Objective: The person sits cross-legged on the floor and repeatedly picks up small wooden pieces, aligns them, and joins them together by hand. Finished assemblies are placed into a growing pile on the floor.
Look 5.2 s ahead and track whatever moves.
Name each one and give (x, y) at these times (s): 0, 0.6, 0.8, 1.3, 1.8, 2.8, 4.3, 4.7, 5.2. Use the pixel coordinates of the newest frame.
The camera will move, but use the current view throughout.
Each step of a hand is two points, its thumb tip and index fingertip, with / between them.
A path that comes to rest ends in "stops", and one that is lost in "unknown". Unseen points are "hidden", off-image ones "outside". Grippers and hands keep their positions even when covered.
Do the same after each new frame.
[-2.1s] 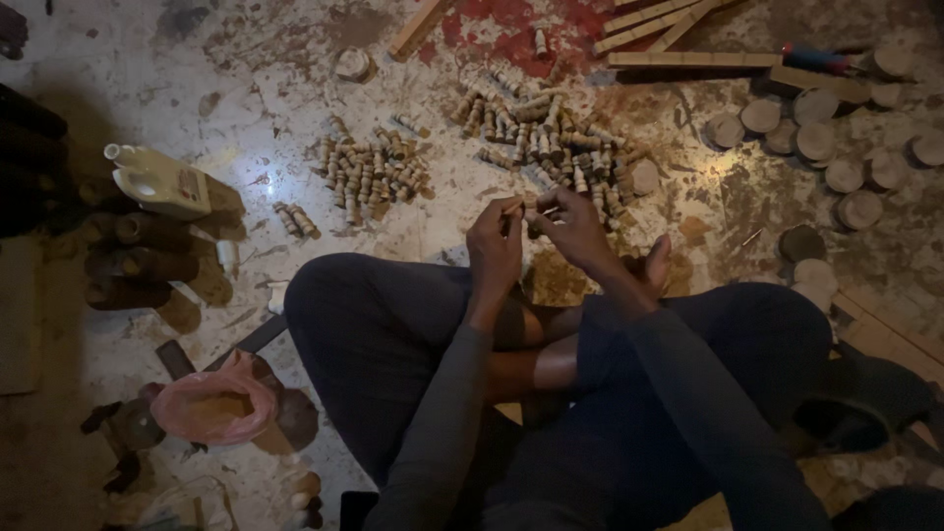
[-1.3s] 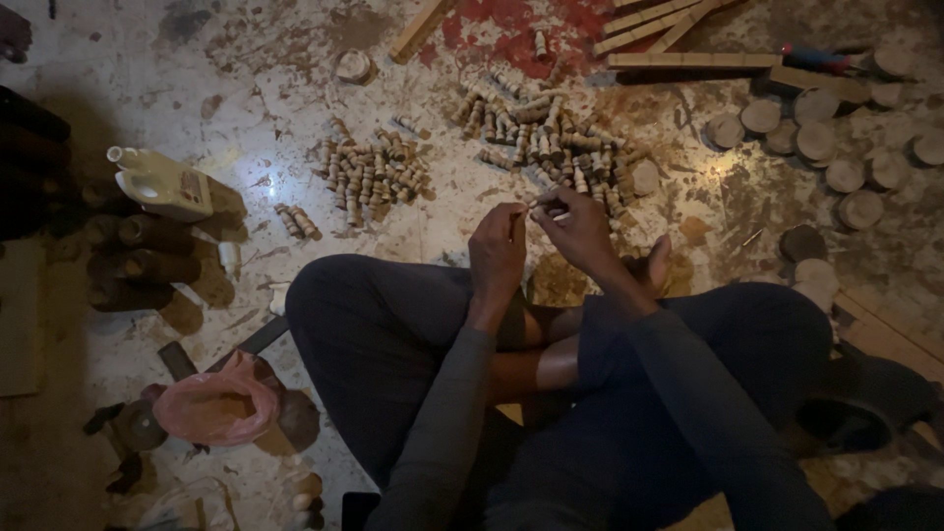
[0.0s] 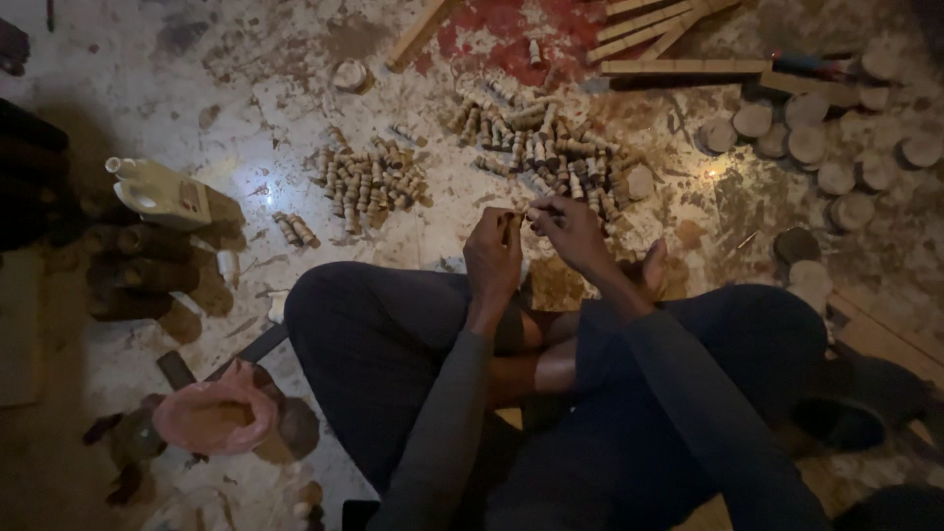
right hand: (532, 212)/(531, 206) (527, 220)/(531, 216) (530, 218)/(534, 214) (526, 226)/(532, 220) (528, 224)/(525, 224) (535, 224)/(524, 222) (534, 209)/(538, 209) (527, 232)/(527, 237) (534, 222)/(529, 231)

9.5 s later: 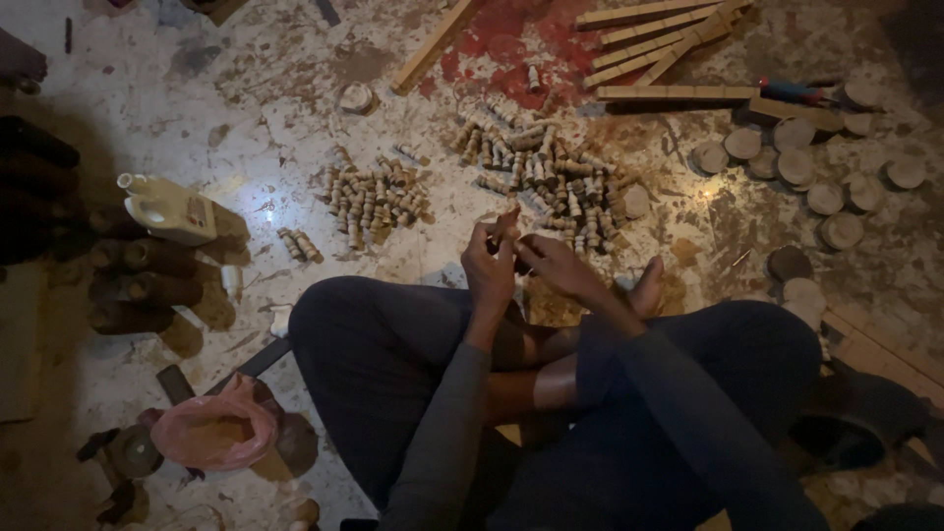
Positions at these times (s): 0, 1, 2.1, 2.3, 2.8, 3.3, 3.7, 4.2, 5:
small turned wooden piece: (518, 242) (518, 243) (520, 242) (519, 240) (518, 241) (515, 237) (516, 226) (527, 220) (526, 220)
reddish-brown sandpaper scrap: (506, 223) (506, 222) (505, 222) (505, 221) (504, 220) (496, 218) (477, 217) (498, 220) (498, 220)
left hand: (512, 230)/(499, 240) (510, 229)/(502, 233) (505, 232)/(499, 242) (505, 231)/(498, 238) (505, 232)/(498, 238) (504, 229)/(497, 237) (489, 224)/(469, 211) (502, 225)/(499, 208) (497, 224)/(496, 214)
right hand: (517, 249)/(518, 254) (522, 251)/(529, 251) (523, 235)/(524, 253) (522, 246)/(527, 250) (522, 243)/(529, 254) (523, 249)/(525, 242) (531, 234)/(535, 222) (534, 225)/(533, 225) (534, 224)/(535, 232)

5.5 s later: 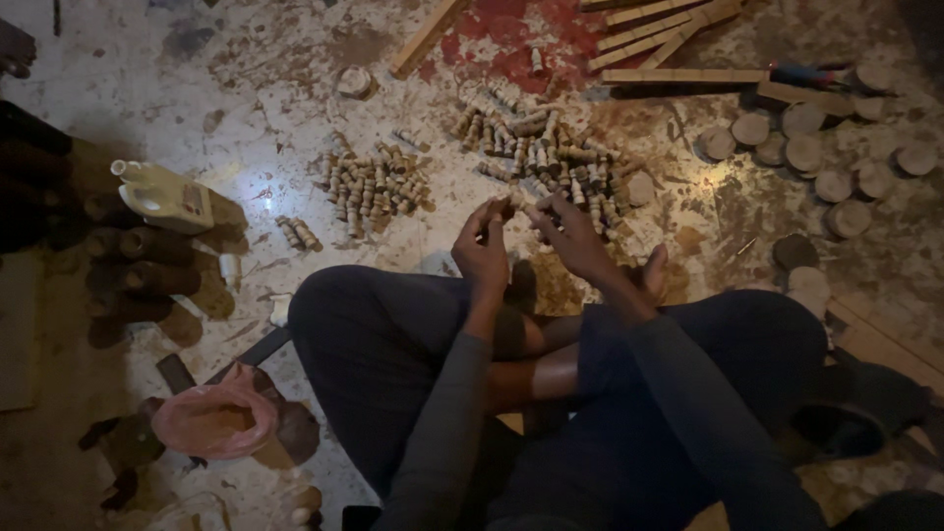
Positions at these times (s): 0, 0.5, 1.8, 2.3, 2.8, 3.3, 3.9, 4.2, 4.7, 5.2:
small turned wooden piece: (531, 212) (531, 213) (536, 212) (527, 217) (540, 206) (534, 204) (538, 209) (544, 212) (538, 219) (559, 213)
reddish-brown sandpaper scrap: (500, 209) (507, 216) (516, 212) (509, 217) (518, 213) (508, 209) (515, 213) (522, 219) (523, 219) (532, 221)
left hand: (495, 215)/(489, 200) (507, 220)/(506, 205) (504, 229)/(508, 196) (504, 227)/(504, 202) (507, 228)/(509, 203) (500, 219)/(497, 197) (509, 221)/(511, 200) (517, 228)/(520, 206) (514, 229)/(520, 205) (524, 234)/(529, 209)
right hand: (535, 214)/(536, 217) (535, 219)/(539, 214) (534, 216)/(541, 215) (530, 219)/(533, 213) (545, 207)/(548, 195) (535, 209)/(534, 198) (538, 217)/(543, 201) (542, 211)/(544, 202) (534, 223)/(536, 215) (550, 210)/(560, 205)

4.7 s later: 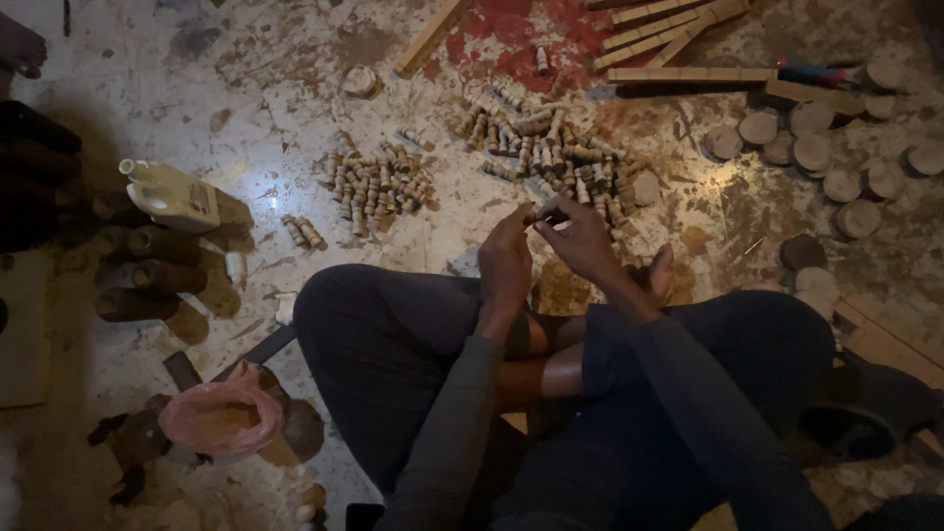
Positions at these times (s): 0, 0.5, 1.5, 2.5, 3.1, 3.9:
small turned wooden piece: (543, 218) (564, 213) hidden hidden hidden hidden
reddish-brown sandpaper scrap: (528, 218) (537, 220) (555, 238) (555, 241) (557, 245) (536, 237)
left hand: (519, 228)/(525, 204) (528, 233)/(534, 208) (556, 245)/(559, 235) (557, 234)/(560, 226) (553, 250)/(558, 234) (530, 234)/(529, 226)
right hand: (539, 222)/(540, 215) (555, 209)/(565, 205) (420, 233)/(423, 207) (206, 490)/(132, 486) (374, 336)/(355, 316) (589, 196)/(596, 178)

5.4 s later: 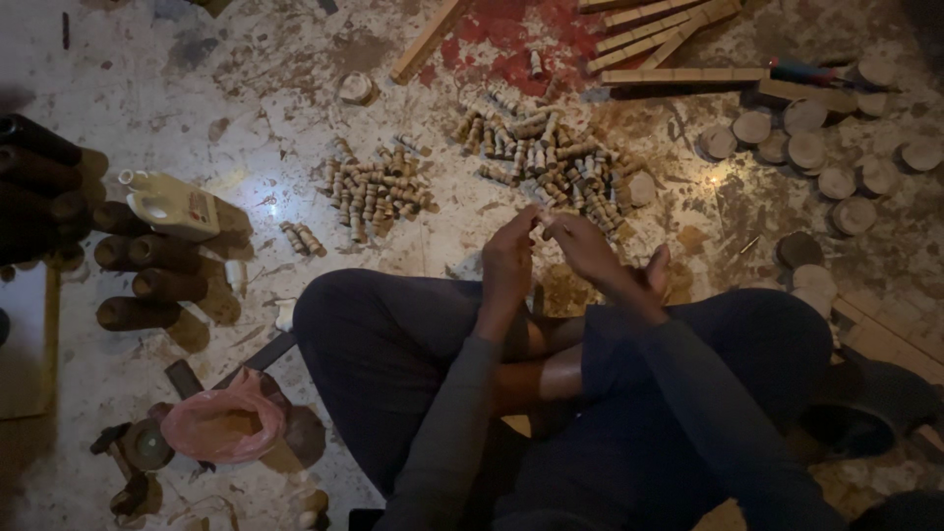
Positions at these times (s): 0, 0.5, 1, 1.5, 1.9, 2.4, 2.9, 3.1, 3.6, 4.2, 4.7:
reddish-brown sandpaper scrap: (534, 221) (538, 224) (538, 222) (529, 222) (534, 222) (527, 225) (525, 227) (524, 225) (511, 213) (524, 224) (528, 228)
left hand: (526, 230)/(534, 204) (526, 236)/(537, 204) (528, 246)/(540, 208) (524, 229)/(532, 203) (526, 242)/(533, 206) (522, 235)/(527, 210) (519, 240)/(524, 208) (518, 234)/(526, 201) (503, 218)/(503, 203) (523, 232)/(527, 209) (524, 227)/(529, 213)
right hand: (543, 219)/(542, 230) (547, 222)/(543, 233) (549, 211)/(547, 228) (545, 233)/(550, 222) (545, 224)/(541, 216) (542, 230)/(548, 218) (535, 239)/(531, 222) (535, 235)/(534, 219) (540, 219)/(539, 199) (545, 238)/(548, 226) (543, 235)/(546, 217)

